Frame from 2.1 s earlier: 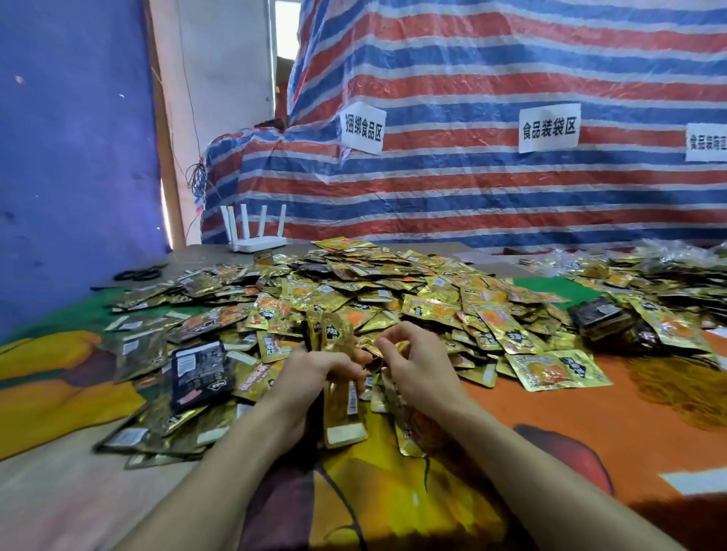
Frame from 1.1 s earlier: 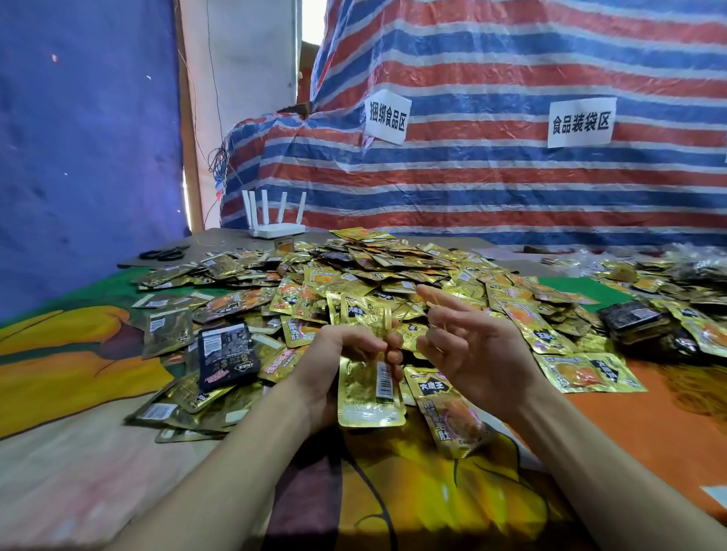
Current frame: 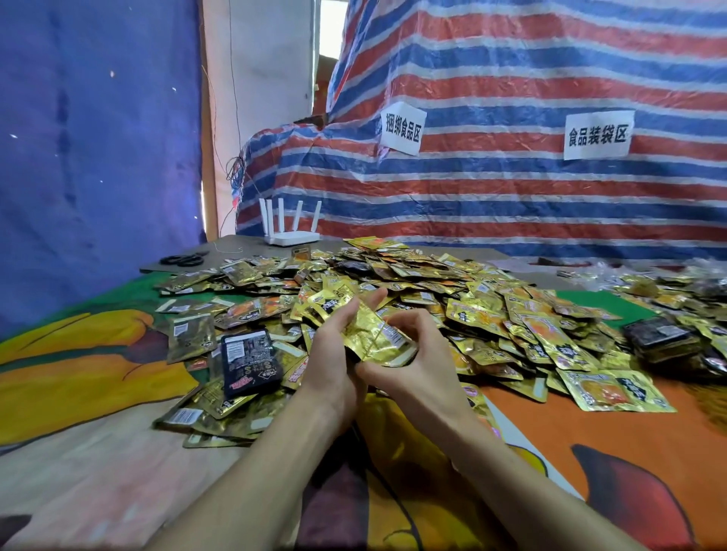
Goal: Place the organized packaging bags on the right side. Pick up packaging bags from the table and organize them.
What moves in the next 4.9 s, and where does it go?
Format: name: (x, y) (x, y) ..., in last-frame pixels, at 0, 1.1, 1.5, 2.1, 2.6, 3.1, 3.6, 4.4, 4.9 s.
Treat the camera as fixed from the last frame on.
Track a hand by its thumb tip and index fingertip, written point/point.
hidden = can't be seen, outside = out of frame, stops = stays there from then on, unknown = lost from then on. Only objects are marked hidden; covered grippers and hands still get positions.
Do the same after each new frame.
bundle of gold snack packets with barcode backing: (366, 329) (487, 322) (644, 284) (634, 331) stops
bundle of gold and orange snack packets: hidden hidden hidden hidden hidden (404, 307) (396, 292) (391, 317) (393, 283)
left hand: (357, 298)/(389, 295) (472, 321)/(448, 318) (460, 354)/(454, 350) (454, 352)/(449, 354) (405, 341)/(409, 301) (382, 295)/(395, 283) (366, 303)/(373, 283) (369, 313)/(362, 301) (366, 286)/(372, 282)
right hand: (359, 373)/(384, 326) (487, 324)/(492, 320) (647, 290)/(665, 273) (528, 304)/(537, 292) (446, 330)/(448, 300) (438, 337)/(436, 309) (435, 341)/(440, 315) (466, 312)/(455, 294) (494, 276)/(494, 259)

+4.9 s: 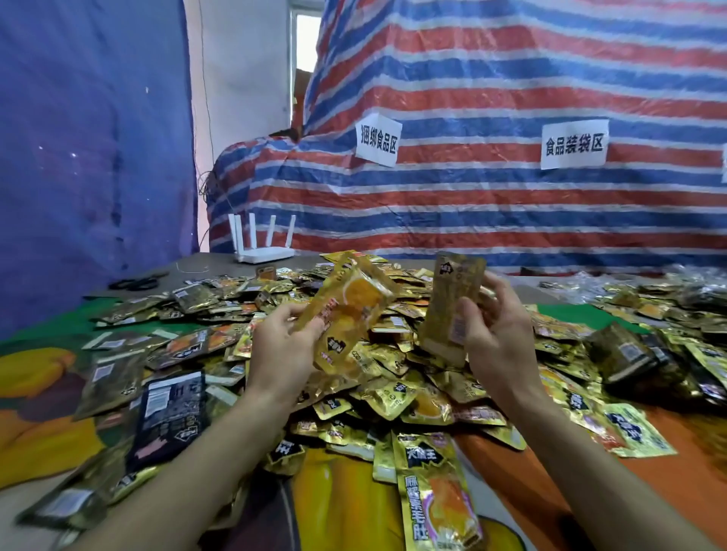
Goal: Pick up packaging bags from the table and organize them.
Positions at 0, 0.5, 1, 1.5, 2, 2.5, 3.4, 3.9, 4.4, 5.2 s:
bundle of gold and orange snack packets: (346, 312) (359, 304) (402, 322) (400, 331) (398, 368) (400, 398) (428, 389) (423, 391) (403, 406) (372, 402)
left hand: (316, 317)/(323, 312) (341, 322)/(344, 309) (372, 340)/(375, 330) (417, 357)/(378, 340) (411, 379)/(406, 355) (413, 417)/(411, 365) (439, 421)/(454, 359) (439, 420)/(447, 358) (425, 402)/(435, 370) (399, 381)/(392, 373)
right hand: (462, 300)/(460, 281) (448, 313)/(456, 299) (445, 301)/(412, 301) (403, 308)/(384, 313) (414, 313)/(384, 314) (406, 333)/(386, 346) outside outside (623, 390)/(632, 382) (420, 371)/(426, 361)

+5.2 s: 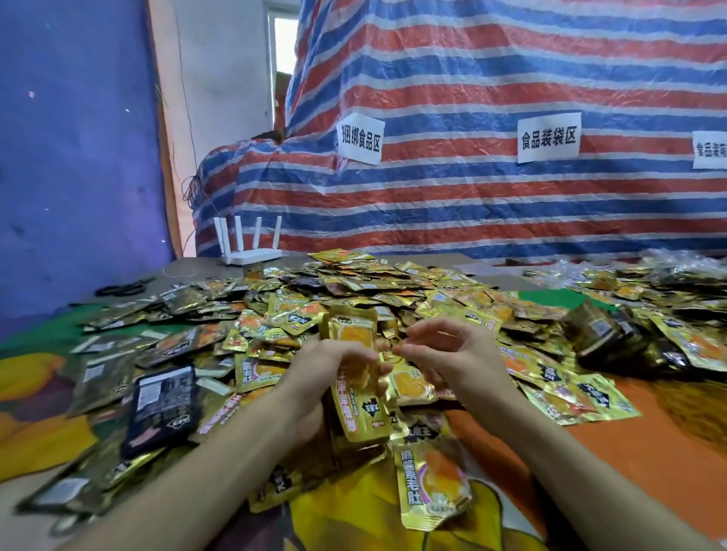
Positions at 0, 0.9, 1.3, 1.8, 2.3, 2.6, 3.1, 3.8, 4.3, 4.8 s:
bundle of gold and orange snack packets: (356, 381) (356, 378) (323, 347) (330, 322) (349, 329) (366, 347) (543, 307) (610, 352) stops
bundle of gold and orange snack packets: hidden hidden hidden hidden hidden hidden hidden (309, 458) (322, 421) (341, 375)
left hand: (382, 360)/(376, 356) (391, 359)/(414, 342) (342, 325)/(351, 319) (334, 290)/(330, 291) (357, 299)/(384, 300) (371, 308)/(397, 304) (368, 312)/(384, 304) (371, 430)/(392, 334) (357, 369)/(351, 347) (326, 313)/(326, 317)
right hand: (400, 349)/(406, 341) (455, 313)/(462, 304) (416, 342)/(407, 319) (337, 384)/(349, 328) (357, 372)/(363, 325) (356, 379)/(371, 327) (551, 317)/(551, 309) (443, 405)/(420, 355) (432, 359)/(418, 343) (477, 311)/(483, 302)

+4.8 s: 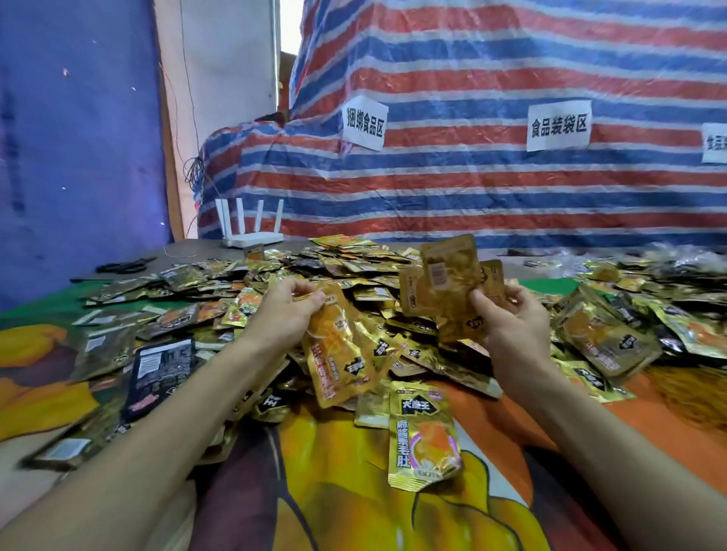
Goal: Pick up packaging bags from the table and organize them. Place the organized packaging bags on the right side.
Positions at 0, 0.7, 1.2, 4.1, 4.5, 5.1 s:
bundle of gold and orange snack packets: (337, 350) (333, 342) (381, 317) hidden hidden (355, 347)
left hand: (324, 290)/(323, 294) (323, 290)/(332, 299) (340, 279)/(355, 288) unknown
right hand: (473, 292)/(480, 283) (474, 304)/(456, 295) (436, 303)/(429, 288) (707, 391)/(707, 384) (707, 400)/(699, 408) (673, 357)/(672, 371)

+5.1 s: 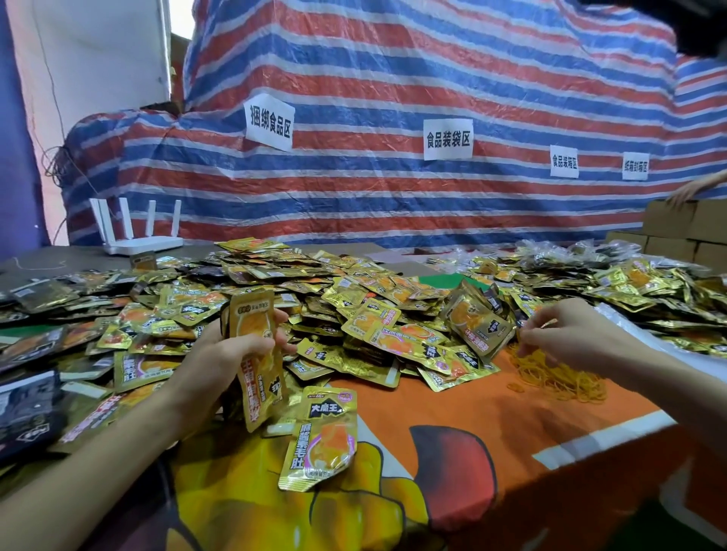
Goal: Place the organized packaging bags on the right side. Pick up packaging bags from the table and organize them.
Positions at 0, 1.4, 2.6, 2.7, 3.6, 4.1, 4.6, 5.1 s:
bundle of gold and orange snack packets: (256, 358) (239, 362) (232, 322) (238, 323) (297, 322) (465, 310) (480, 329) (480, 329)
left hand: (283, 339)/(287, 319) (267, 346)/(293, 331) (253, 307)/(263, 297) (252, 309)/(266, 295) (295, 327)/(295, 320) (298, 335)/(306, 332) (227, 337)/(221, 295) (215, 335)/(201, 298)
right hand: (521, 336)/(520, 347) (323, 316)/(307, 296) (244, 358)/(260, 314) (243, 360)/(263, 313) (298, 329)/(314, 313) (469, 327)/(484, 304) (348, 327)/(356, 296) (327, 334)/(334, 279)

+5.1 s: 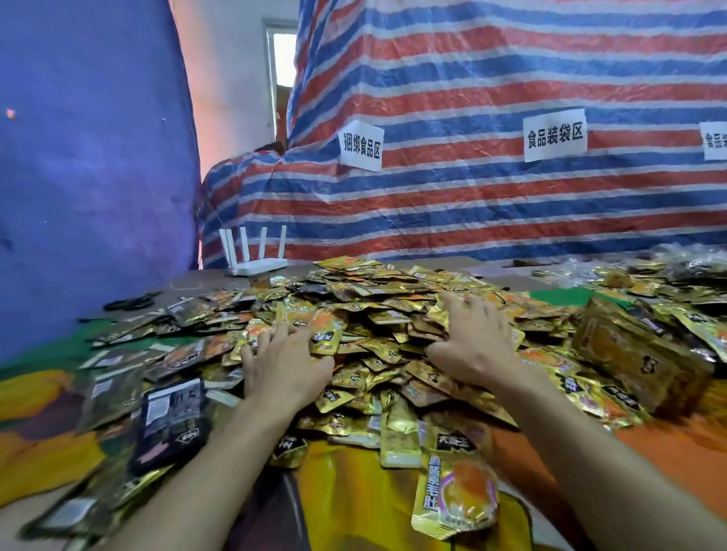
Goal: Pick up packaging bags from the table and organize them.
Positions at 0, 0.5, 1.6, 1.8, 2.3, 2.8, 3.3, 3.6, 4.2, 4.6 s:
loose stack of gold snack packets: hidden hidden hidden hidden (355, 303) (342, 320) (335, 334) (321, 333) (358, 343) (350, 358)
left hand: (326, 353)/(312, 315) (326, 332)/(328, 313) (385, 356)/(398, 347) (375, 342)/(380, 343) (340, 310)/(362, 290) (285, 298)/(307, 285) (330, 317)/(295, 306) (313, 304)/(308, 295) (330, 297)/(314, 293) (361, 326)/(340, 320)
right hand: (438, 356)/(442, 296) (465, 356)/(465, 351) (453, 345)/(470, 329) (448, 339)/(483, 328) (519, 279)/(506, 295) (500, 332)/(476, 311) (443, 322)/(440, 319) (442, 318)/(431, 317) (377, 348)/(372, 335) (367, 352)/(364, 336)

